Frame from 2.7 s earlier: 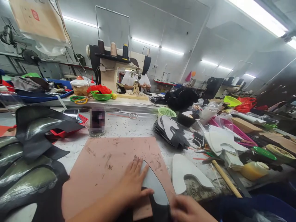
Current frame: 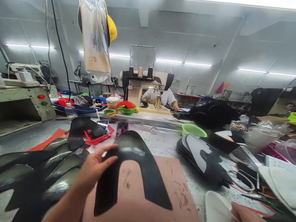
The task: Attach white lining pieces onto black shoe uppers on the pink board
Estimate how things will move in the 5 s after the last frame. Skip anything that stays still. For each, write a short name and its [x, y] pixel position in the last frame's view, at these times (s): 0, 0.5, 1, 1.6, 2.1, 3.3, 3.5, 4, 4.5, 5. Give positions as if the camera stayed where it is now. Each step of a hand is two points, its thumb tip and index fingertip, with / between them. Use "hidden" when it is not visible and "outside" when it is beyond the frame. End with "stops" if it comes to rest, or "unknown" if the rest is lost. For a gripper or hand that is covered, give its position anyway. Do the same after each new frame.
black shoe upper: [131, 151] [149, 191] [139, 184] [145, 174] [144, 202] [151, 200] [156, 208] [146, 197] [143, 201] outside
white lining piece: hidden hidden [159, 217] [143, 202] [144, 184] [157, 192] [159, 192] [151, 188] [142, 186] [132, 193]
left hand: [118, 157]/[117, 147] [140, 219]/[146, 188] [144, 216]/outside [133, 199]/[139, 191] [135, 182]/[140, 177] [147, 184]/[157, 184] [145, 188]/[161, 190] [147, 177]/[155, 177] [143, 197]/[146, 171] outside/[126, 219]

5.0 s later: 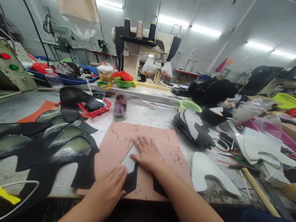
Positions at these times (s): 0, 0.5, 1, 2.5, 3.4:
black shoe upper: [133, 175] [128, 187] [129, 178] [130, 181] [155, 175]
white lining piece: [133, 155] [143, 151] [146, 146] [143, 146] [144, 150]
left hand: [123, 186]/[129, 173] [115, 190]/[123, 182] [113, 193]/[126, 187] [122, 208]/[127, 172] [119, 210]/[119, 189]
right hand: [132, 153]/[134, 140] [129, 175]/[130, 179] [130, 166]/[130, 163] [133, 166]/[129, 167] [119, 176]/[126, 168]

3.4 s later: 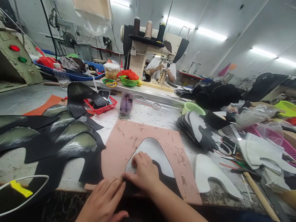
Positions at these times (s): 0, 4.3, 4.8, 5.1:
black shoe upper: [162, 174] [206, 136] stops
white lining piece: [150, 149] [197, 119] stops
black shoe upper: [80, 146] [75, 148] [104, 142] [126, 138]
white lining piece: [207, 168] [207, 168] [209, 169] [213, 164]
left hand: [127, 206]/[126, 186] [62, 153]/[57, 151] unknown

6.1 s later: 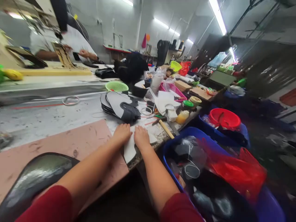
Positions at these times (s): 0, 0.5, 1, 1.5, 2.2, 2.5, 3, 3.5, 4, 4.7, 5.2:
black shoe upper: [39, 173] [39, 173] [39, 173] [39, 173] [43, 204] [47, 201] [52, 196] [51, 196] [58, 192] [39, 207] outside
white lining piece: [131, 141] [133, 140] [131, 140] [96, 158] [3, 204] [10, 200] [22, 192] [33, 191] [41, 184] outside outside
right hand: [136, 132]/[136, 127] [137, 130]/[136, 124] [137, 135]/[135, 134] [131, 150]/[127, 141] [54, 178]/[40, 183] [55, 177]/[41, 181] [57, 174]/[46, 177] [71, 177]/[67, 177] [84, 182]/[73, 183] [42, 179]/[18, 173] outside/[16, 188]

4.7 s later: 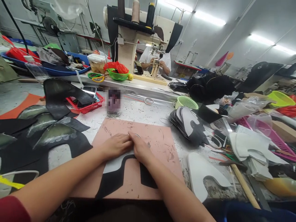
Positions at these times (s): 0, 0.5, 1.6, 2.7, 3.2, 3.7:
black shoe upper: [127, 158] [119, 175] [138, 165] [113, 184] [135, 166] [128, 161]
white lining piece: [121, 159] [119, 155] [128, 150] [130, 149] [126, 151] [123, 150]
left hand: [128, 149]/[133, 144] [101, 212]/[111, 184] [100, 210]/[109, 190] [101, 204]/[108, 191] [98, 207]/[107, 193] [108, 211]/[105, 195]
right hand: [135, 142]/[128, 131] [117, 160]/[122, 138] [106, 178]/[106, 180] [107, 164]/[110, 165] [107, 185]/[108, 181] unknown

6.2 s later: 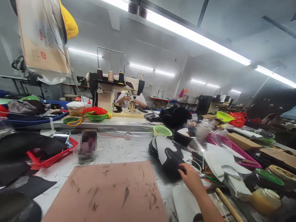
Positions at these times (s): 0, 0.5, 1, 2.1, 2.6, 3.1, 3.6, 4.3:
black shoe upper: hidden [103, 207] [118, 205] [101, 209] [110, 210] [95, 216] outside outside
white lining piece: [185, 200] [185, 208] [186, 213] outside outside outside [104, 211] [106, 209]
right hand: [182, 171]/[179, 168] [197, 204]/[189, 196] [193, 210]/[190, 212] outside outside outside [117, 206]/[109, 201] [118, 203]/[112, 198]

